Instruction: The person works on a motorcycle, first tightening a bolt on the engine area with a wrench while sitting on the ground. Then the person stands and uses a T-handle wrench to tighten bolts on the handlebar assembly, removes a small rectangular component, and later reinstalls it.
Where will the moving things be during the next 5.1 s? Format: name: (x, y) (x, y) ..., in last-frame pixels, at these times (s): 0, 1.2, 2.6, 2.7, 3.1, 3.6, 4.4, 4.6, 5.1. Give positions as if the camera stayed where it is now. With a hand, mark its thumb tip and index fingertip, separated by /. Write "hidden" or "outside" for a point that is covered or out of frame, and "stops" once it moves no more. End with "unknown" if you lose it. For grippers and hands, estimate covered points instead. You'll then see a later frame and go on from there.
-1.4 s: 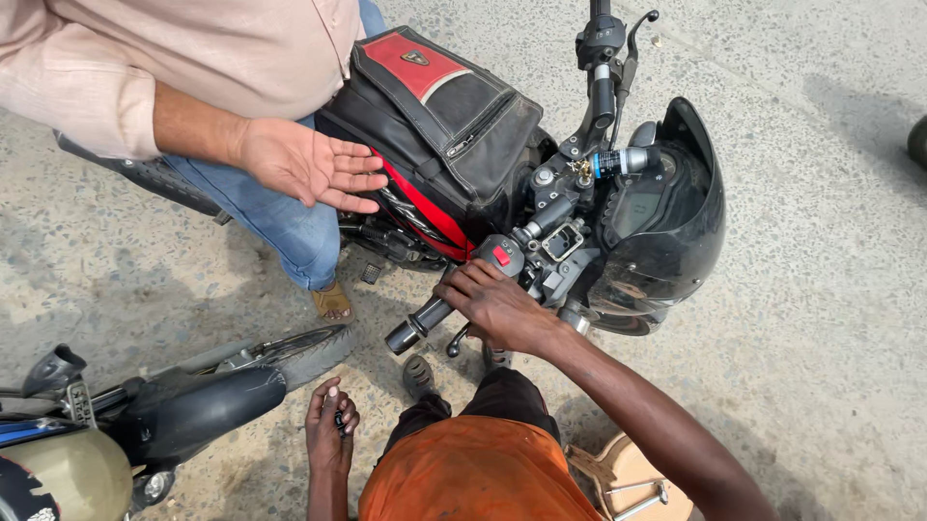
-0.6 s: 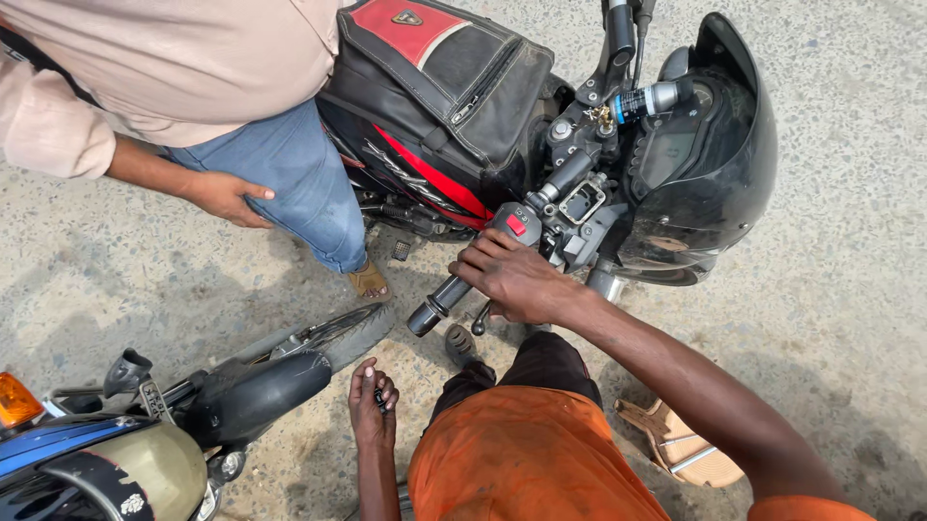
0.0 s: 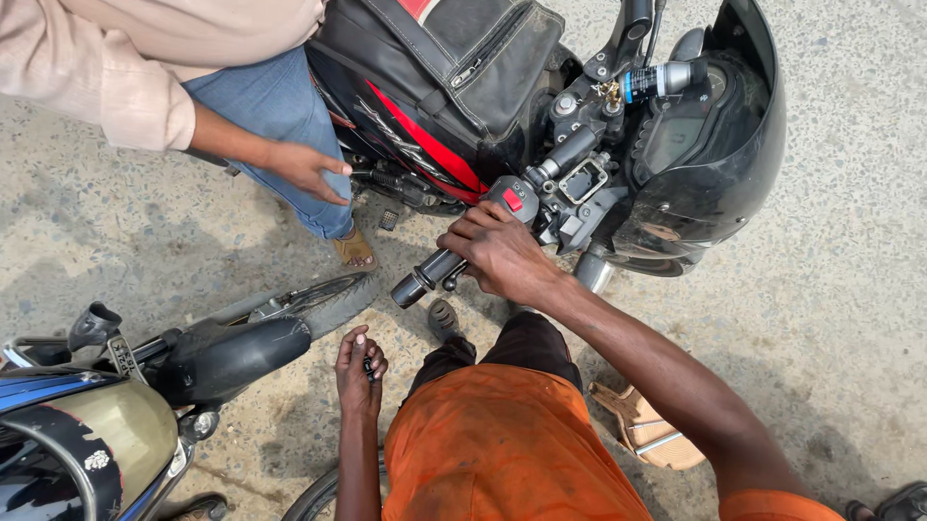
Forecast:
small black rectangular reservoir cap: (368, 366) (363, 374) (364, 363) (365, 362) (361, 366) (378, 381) (404, 406) (411, 412) (427, 414)
black and red motorcycle: (519, 137) (519, 137) (519, 137) (519, 137) (519, 137) (519, 137) (519, 137) (519, 137) (534, 119)
left hand: (358, 329)/(364, 323) (353, 339)/(360, 331) (354, 327)/(361, 319) (355, 325)/(364, 318) (352, 334)/(359, 326) (350, 295)/(354, 292) (376, 371)/(378, 365) (394, 387)/(395, 378) (415, 387)/(416, 377)
right hand: (473, 278)/(439, 240) (480, 286)/(438, 240) (485, 299)/(438, 246) (474, 294)/(439, 244) (468, 285)/(484, 211) (512, 146)/(513, 131) (578, 153)/(574, 228) (623, 177)/(608, 266) (459, 244)/(451, 193)

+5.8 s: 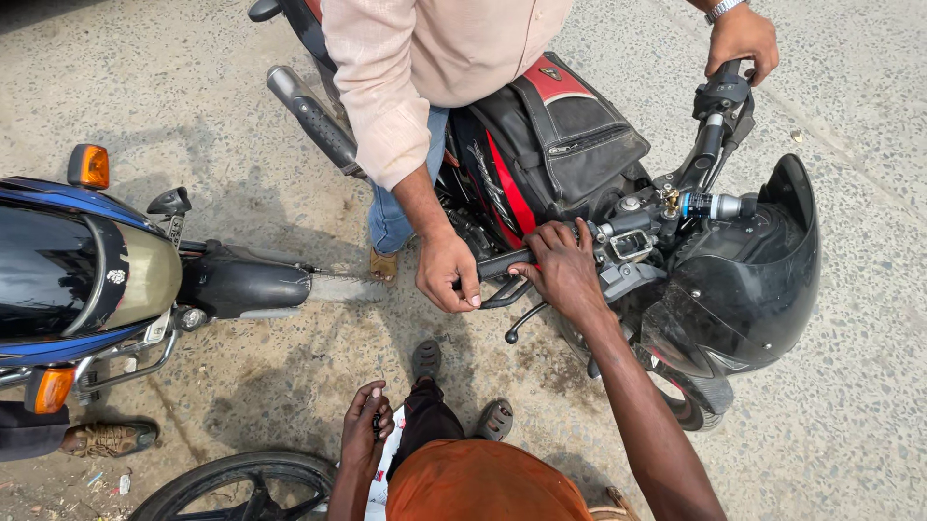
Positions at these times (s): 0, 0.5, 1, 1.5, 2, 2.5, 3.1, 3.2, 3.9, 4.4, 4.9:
small black rectangular reservoir cap: (377, 424) (408, 403) (437, 411) (486, 402) (513, 409) (511, 402) (583, 459) (582, 463) (534, 460) (525, 449) (527, 459)
black and red motorcycle: (597, 205) (657, 247) (728, 310) (794, 374) (802, 402) (850, 450) (866, 461) (867, 462) (859, 455) (868, 465) (870, 465)
left hand: (378, 392)/(384, 384) (416, 371)/(423, 369) (449, 380)/(456, 378) (509, 379)/(515, 382) (543, 401)/(548, 404) (541, 388)/(545, 391) (611, 448)/(617, 449) (611, 451)/(616, 452) (563, 444)/(566, 441) (558, 431)/(562, 431) (558, 443)/(563, 440)
right hand: (509, 272)/(529, 239) (588, 334)/(602, 295) (675, 394)/(676, 388) (717, 502)/outside outside outside outside outside outside outside outside

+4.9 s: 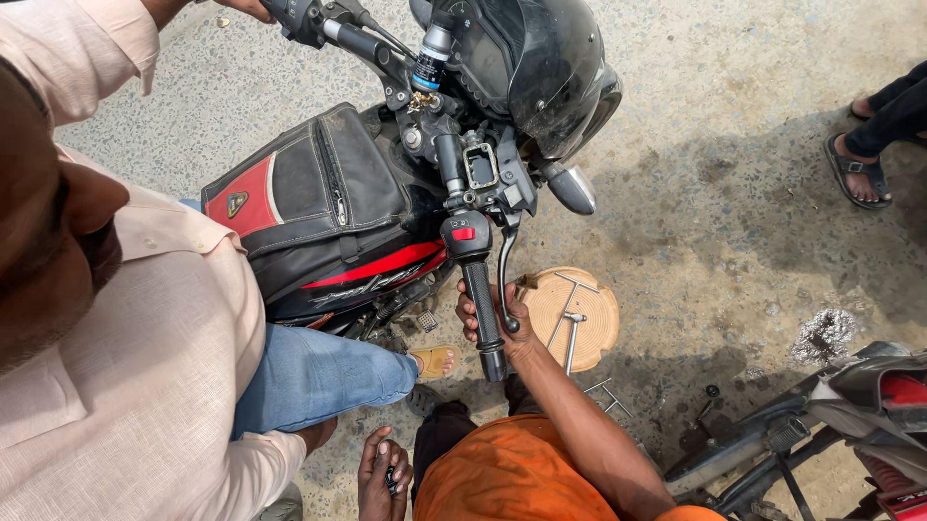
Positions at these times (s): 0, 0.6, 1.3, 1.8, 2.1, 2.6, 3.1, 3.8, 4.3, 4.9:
black and red motorcycle: (394, 185) (389, 182) (387, 189) (384, 190) (377, 197) stops
right hand: (520, 276)/(457, 284) (542, 258)/(456, 268) (524, 259)/(457, 271) (523, 258)/(461, 268) (522, 264)/(454, 274) (531, 262)/(452, 276) (521, 255)/(450, 274) (519, 259)/(449, 276) (515, 269)/(445, 281) (521, 268)/(449, 284)

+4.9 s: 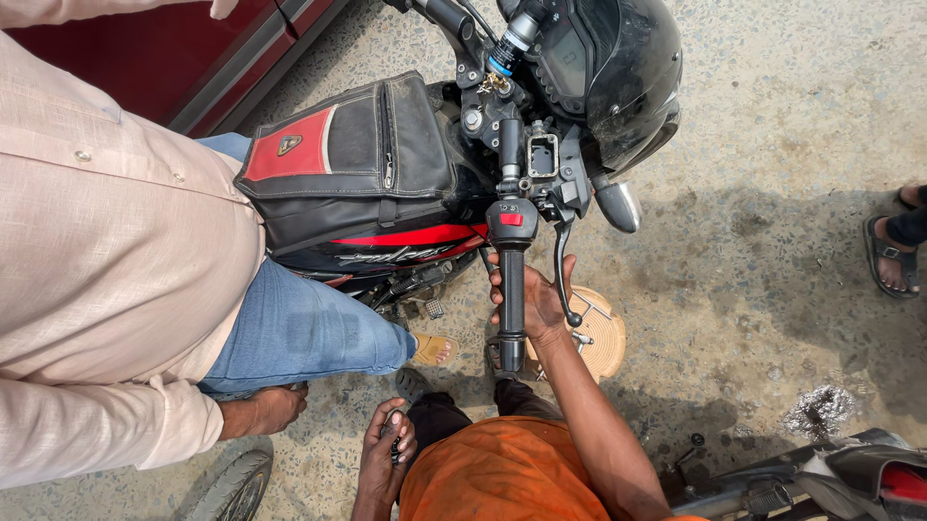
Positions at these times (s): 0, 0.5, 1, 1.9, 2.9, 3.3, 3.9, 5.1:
small black rectangular reservoir cap: (395, 450) (393, 452) (426, 387) (412, 396) (411, 398) (412, 398) stops
left hand: (399, 416)/(403, 401) (428, 372)/(427, 338) (436, 323)/(446, 296) (398, 371)/(413, 361) (400, 369)/(416, 360) stops
right hand: (572, 263)/(494, 263) (571, 261)/(493, 260) (593, 247)/(589, 224) (512, 268)/(551, 205) (574, 236)/(566, 166) (577, 238)/(573, 168) (566, 244)/(558, 178) (567, 210)/(563, 165)

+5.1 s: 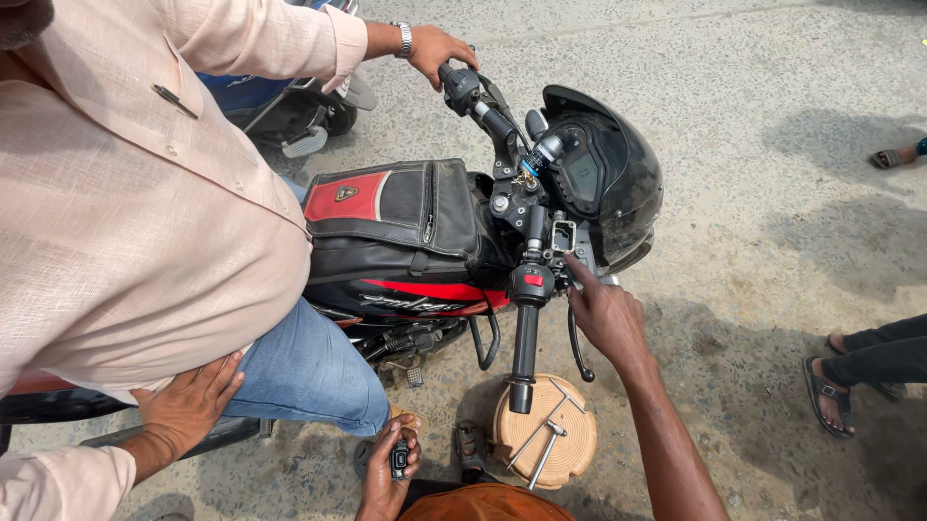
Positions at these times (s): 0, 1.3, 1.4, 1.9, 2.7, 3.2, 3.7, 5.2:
small black rectangular reservoir cap: (400, 459) (524, 375) (529, 371) (562, 345) (614, 340) (634, 348) (577, 296) (562, 251)
left hand: (393, 424)/(410, 418) (474, 313)/(543, 314) (488, 313)/(550, 313) (548, 353)/(570, 322) (601, 353)/(618, 310) (622, 351)/(634, 315) (581, 309)/(577, 298) (557, 281)/(556, 230)
right hand: (572, 294)/(572, 258) (521, 423)/(516, 343) (521, 414)/(519, 340) (564, 370)/(564, 330) (652, 361)/(626, 326) (662, 325)/(647, 308) (594, 292)/(587, 288) (567, 275)/(569, 258)

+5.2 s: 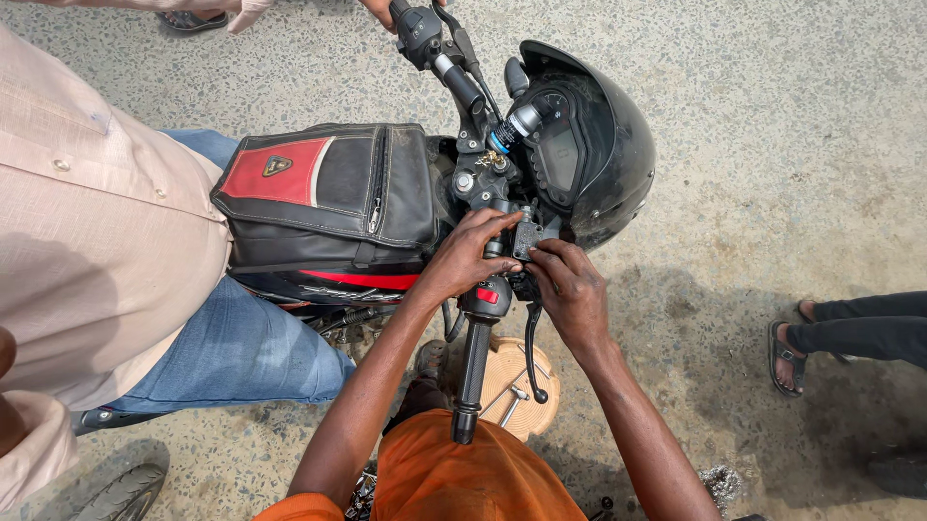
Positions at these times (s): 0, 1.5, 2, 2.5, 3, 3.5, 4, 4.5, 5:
left hand: (520, 273)/(523, 213) (521, 251)/(521, 219) (523, 252)/(520, 227) (520, 243)/(507, 209) (522, 261)/(490, 218) (525, 259)/(487, 211) (365, 206)/(375, 191) (372, 212)/(375, 213) (383, 200)/(386, 194)
right hand: (530, 268)/(533, 251) (529, 275)/(522, 231) (525, 276)/(528, 222) (528, 270)/(534, 219) (530, 262)/(534, 234) (551, 275)/(534, 257) (555, 253)/(532, 236) (466, 226)/(439, 214) (493, 216)/(467, 198)

